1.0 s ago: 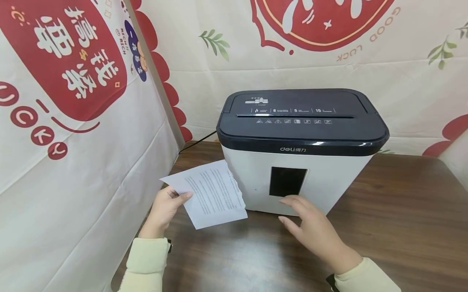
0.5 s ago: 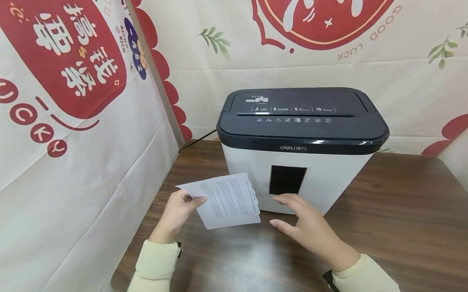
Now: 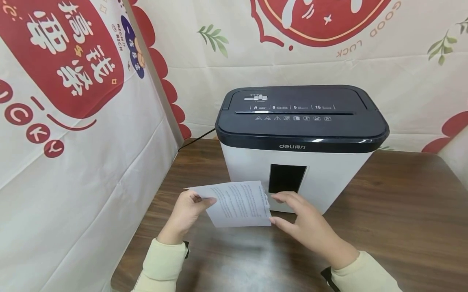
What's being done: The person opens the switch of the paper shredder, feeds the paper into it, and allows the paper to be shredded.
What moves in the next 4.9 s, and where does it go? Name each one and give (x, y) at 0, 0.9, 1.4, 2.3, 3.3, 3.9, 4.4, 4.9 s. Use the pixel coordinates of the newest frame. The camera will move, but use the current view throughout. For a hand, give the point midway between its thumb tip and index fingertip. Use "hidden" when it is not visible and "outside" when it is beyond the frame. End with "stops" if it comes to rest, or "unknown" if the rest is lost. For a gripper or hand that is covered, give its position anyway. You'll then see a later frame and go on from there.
printed white paper sheet: (235, 204) (255, 197) (262, 192) (272, 178) (281, 150) (290, 125) (298, 101) (299, 75)
left hand: (223, 198) (243, 191) (248, 186) (256, 172) (259, 146) (265, 121) (270, 98) (272, 76)
right hand: (279, 208) (291, 205) (299, 202) (312, 191) (328, 168) (337, 141) (346, 120) (348, 96)

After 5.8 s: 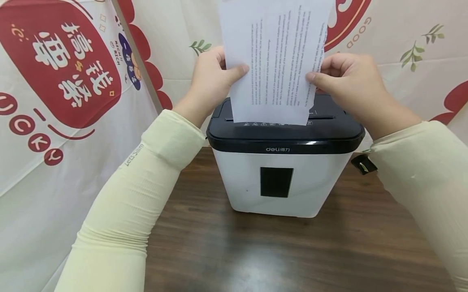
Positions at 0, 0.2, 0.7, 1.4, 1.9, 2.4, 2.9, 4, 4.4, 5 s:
printed white paper sheet: (273, 62) (274, 63) (275, 64) (271, 77) (271, 82) (272, 92) (272, 102) (273, 119) hidden hidden
left hand: (255, 64) (256, 64) (258, 66) (256, 84) (258, 91) (259, 101) (257, 104) (253, 114) (252, 113) (247, 112)
right hand: (312, 77) (312, 78) (312, 78) (307, 94) (305, 102) (305, 107) (307, 109) (307, 112) (310, 110) (331, 110)

